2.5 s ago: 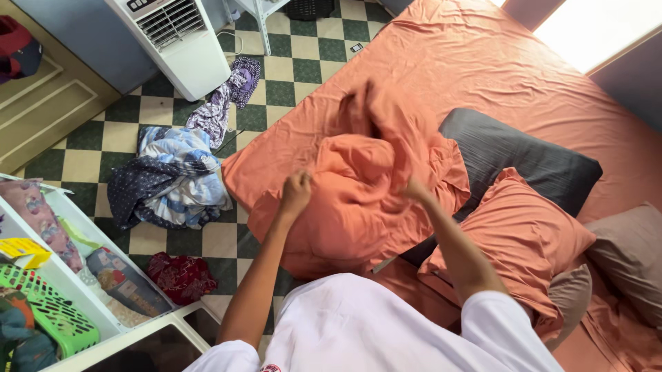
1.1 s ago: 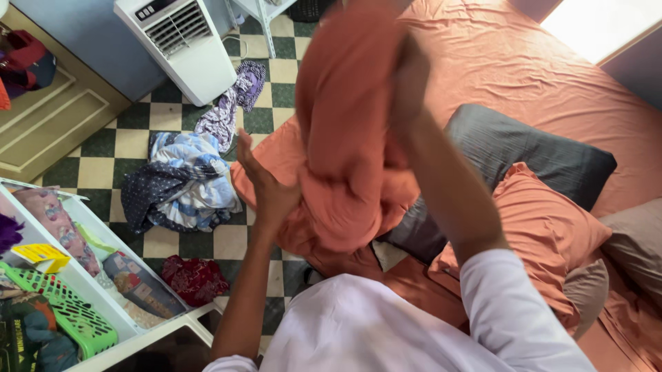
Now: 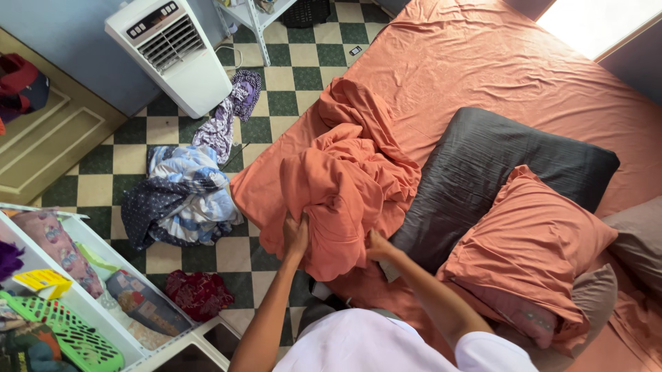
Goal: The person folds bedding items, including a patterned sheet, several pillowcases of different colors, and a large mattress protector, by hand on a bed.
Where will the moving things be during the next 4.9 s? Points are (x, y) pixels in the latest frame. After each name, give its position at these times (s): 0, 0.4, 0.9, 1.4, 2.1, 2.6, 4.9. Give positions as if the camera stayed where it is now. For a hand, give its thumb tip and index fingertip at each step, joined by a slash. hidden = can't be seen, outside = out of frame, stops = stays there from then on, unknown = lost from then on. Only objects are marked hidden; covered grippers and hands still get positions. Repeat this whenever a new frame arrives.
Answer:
orange comforter: (346, 186) (350, 192) (329, 201) (269, 274) (289, 282) (286, 270) (40, 128)
left hand: (302, 212)/(303, 208) (312, 226)/(316, 222) (303, 264)/(299, 251) outside/(223, 357) outside outside/(239, 361) (144, 221)/(112, 226)
right hand: (355, 254)/(352, 231) (340, 239)/(337, 216) (333, 210)/(327, 183) (304, 249)/(287, 233) (361, 233)/(365, 204) (349, 205)/(349, 195) outside

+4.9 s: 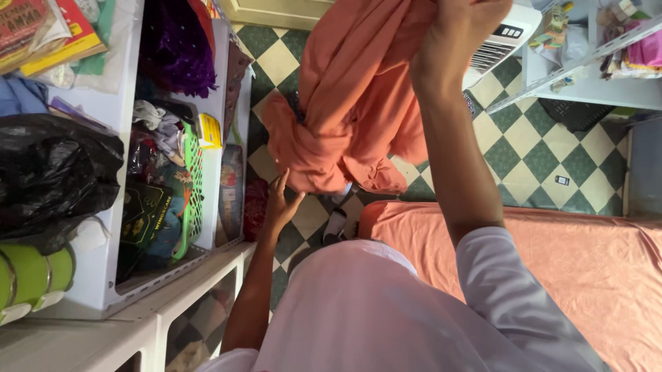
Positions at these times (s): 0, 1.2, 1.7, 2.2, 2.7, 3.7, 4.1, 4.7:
orange comforter: (357, 103) (352, 106) (345, 121) (343, 128) stops
left hand: (303, 193)/(284, 169) (313, 155)/(312, 145) (312, 146)/(311, 139) (322, 134)/(322, 127) (325, 122)/(327, 114) (317, 151)/(325, 138) (342, 193)/(350, 188) (375, 271)/(385, 273)
right hand: outside/(464, 6) outside (357, 124)/(357, 118) (357, 126)/(354, 121) (372, 112)/(369, 103) (373, 157)/(375, 157) (390, 220)/(388, 223) (405, 327)/(402, 327)

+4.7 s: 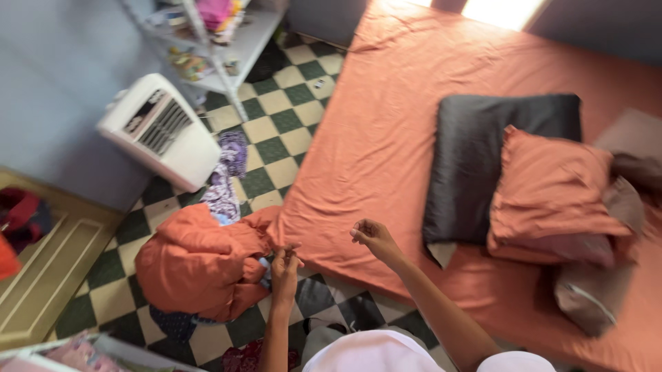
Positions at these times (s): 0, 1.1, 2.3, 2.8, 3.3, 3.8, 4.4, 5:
left hand: (297, 255)/(301, 245) (471, 262)/(476, 254) (531, 208)/(540, 205) (522, 204)/(528, 200) (533, 203)/(536, 197) (578, 200)/(582, 196) (559, 196)/(562, 189) (469, 264)/(463, 254)
right hand: (353, 232)/(355, 233) (547, 269)/(547, 269) (604, 259)/(603, 261) (617, 244)/(614, 246) (615, 227)/(612, 229) (606, 236)/(621, 229) (571, 203)/(591, 175) (502, 218)/(493, 195)

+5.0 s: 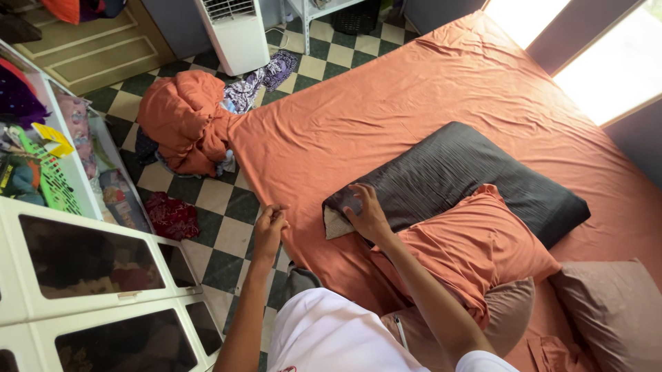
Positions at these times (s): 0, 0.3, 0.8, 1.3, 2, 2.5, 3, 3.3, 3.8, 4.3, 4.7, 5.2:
dark gray and cream quilted mattress protector: (455, 181) (455, 181) (455, 181) (455, 181) (463, 198) (462, 196) (383, 169) (347, 173) (344, 183) (386, 206) (368, 189) (300, 115)
pillow in orange pillowcase: (468, 253) (468, 253) (468, 253) (468, 253) (484, 293) (499, 302) (490, 272) (446, 233) (448, 228) stops
left hand: (285, 215)/(290, 207) (284, 211)/(290, 203) (327, 215)/(334, 208) (365, 231)/(358, 209) (364, 241)/(350, 216) (392, 227)/(388, 204) (303, 147)/(298, 120) (288, 170)/(280, 129) (360, 305)/(380, 282) (335, 300)/(366, 287) (306, 272)/(303, 227) (258, 206)/(241, 171)
right hand: (346, 209)/(352, 185) (335, 207)/(339, 184) (366, 212)/(374, 195) (412, 256)/(427, 245) (405, 280)/(409, 273) (486, 299)/(489, 303) (536, 305)/(539, 325) (450, 244)/(456, 244) (342, 192)/(377, 167) (402, 241)/(412, 237) (390, 178)/(386, 180) (260, 70)/(256, 72)

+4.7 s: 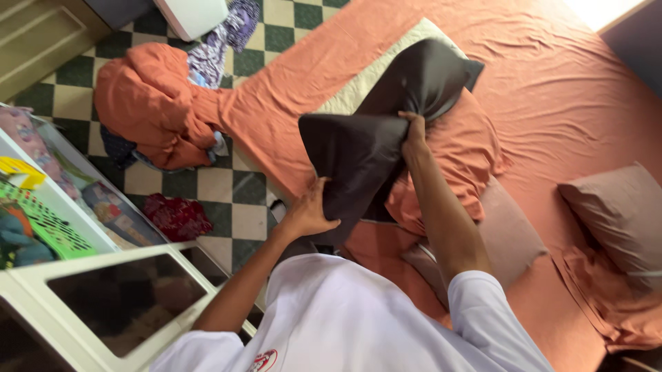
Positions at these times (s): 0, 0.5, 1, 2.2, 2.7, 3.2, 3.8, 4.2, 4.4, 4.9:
dark gray and cream quilted mattress protector: (378, 129) (297, 58) outside (458, 194) (411, 169) (411, 169) (403, 169) (360, 111) (367, 133) (409, 170)
left hand: (338, 221)/(326, 178) (275, 164)/(249, 131) (219, 88)/(180, 42) (402, 190)/(413, 183) (315, 126)/(316, 123) (303, 125)/(300, 116) (318, 121)/(317, 123) (218, 64)/(222, 61) (236, 95)/(236, 82) (315, 168)/(317, 158)
right hand: (399, 114)/(394, 116) (251, 7)/(245, 11) outside (621, 252)/(651, 259) (431, 159)/(438, 153) (327, 140)/(333, 135) (317, 137)/(322, 135) (312, 148)/(328, 137) (300, 129)/(307, 130) (354, 156)/(364, 152)

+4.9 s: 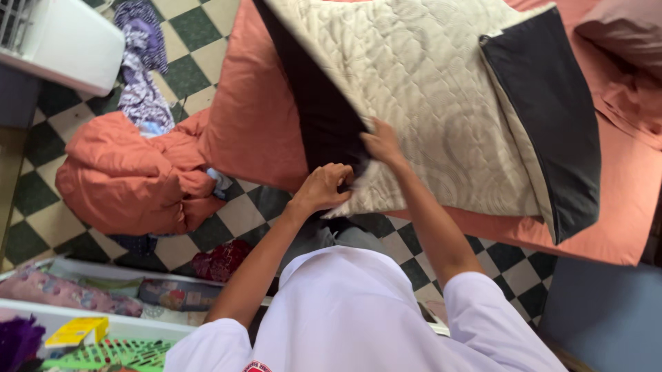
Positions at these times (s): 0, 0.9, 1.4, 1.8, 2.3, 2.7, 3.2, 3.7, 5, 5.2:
dark gray and cream quilted mattress protector: (429, 114) (443, 108) (418, 111) (370, 103) (296, 90) (321, 106) (332, 97) (329, 101) (401, 125) (392, 115)
left hand: (350, 192)/(344, 180) (302, 164)/(295, 152) (238, 159)/(236, 152) (264, 141)/(266, 138) (161, 93)/(184, 83) (261, 110)/(231, 91) (266, 121)/(239, 89) (290, 124)/(263, 92) (374, 154)/(365, 126) (372, 166)/(369, 152)
right hand: (364, 135)/(369, 121) (307, 172)/(334, 145) (316, 157)/(319, 143) (276, 118)/(277, 96) (201, 98)/(200, 71) (272, 152)/(275, 130) (372, 176)/(377, 171) (373, 181)/(381, 174) (554, 145)/(560, 140) (511, 111)/(514, 105)

